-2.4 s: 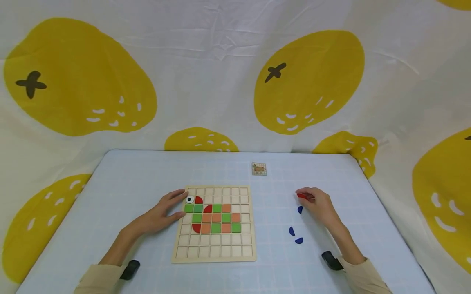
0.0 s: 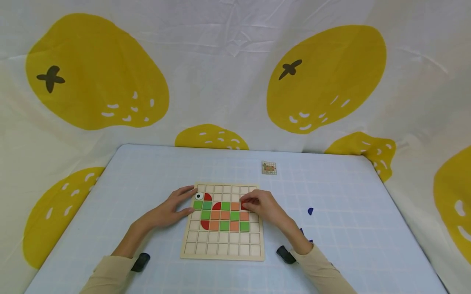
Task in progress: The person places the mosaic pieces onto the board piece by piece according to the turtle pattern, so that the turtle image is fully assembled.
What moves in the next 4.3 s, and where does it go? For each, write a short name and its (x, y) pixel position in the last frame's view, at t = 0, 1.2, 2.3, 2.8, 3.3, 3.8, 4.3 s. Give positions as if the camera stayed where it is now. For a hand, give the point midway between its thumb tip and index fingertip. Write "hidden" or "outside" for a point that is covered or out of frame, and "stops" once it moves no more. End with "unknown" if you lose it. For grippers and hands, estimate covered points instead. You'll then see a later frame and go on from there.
blue semicircle mosaic piece: (301, 230) (301, 230) (301, 230) (302, 231) (295, 226) (282, 220) (269, 216)
right hand: (241, 205) (268, 208) (299, 230) (300, 236) (292, 231) (281, 224) (268, 219)

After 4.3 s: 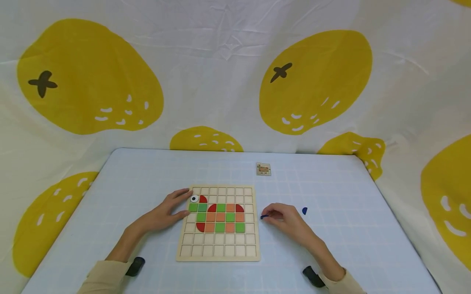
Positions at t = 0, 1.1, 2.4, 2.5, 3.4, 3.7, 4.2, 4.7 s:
blue semicircle mosaic piece: (263, 216) (248, 216) stops
blue semicircle mosaic piece: (305, 211) (305, 211) hidden hidden (305, 211) (306, 212) (301, 212) (289, 210)
right hand: (263, 220) (247, 219) (278, 212) (283, 211) (303, 215) (303, 216) (297, 216) (285, 215)

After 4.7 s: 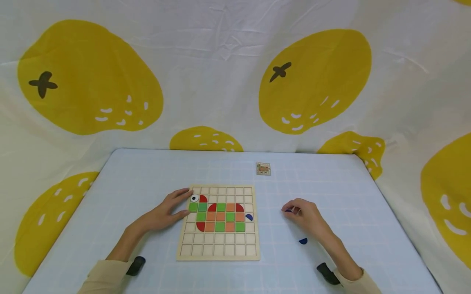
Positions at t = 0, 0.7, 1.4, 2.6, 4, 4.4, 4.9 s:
blue semicircle mosaic piece: (288, 210) (266, 211) (245, 216) (226, 237) (229, 241) stops
right hand: (284, 214) (265, 216) (242, 221) (225, 241) (249, 230) (264, 230) (282, 237)

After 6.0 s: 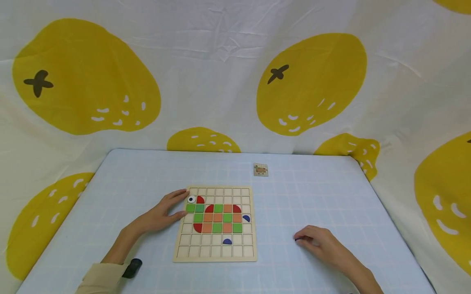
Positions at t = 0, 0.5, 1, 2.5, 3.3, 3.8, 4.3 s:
blue semicircle mosaic piece: (298, 239) (290, 235) (277, 226) (226, 229) (218, 234) (205, 237) (203, 241)
right hand: (296, 244) (290, 239) (276, 231) (224, 235) (215, 241) (202, 242) (200, 245)

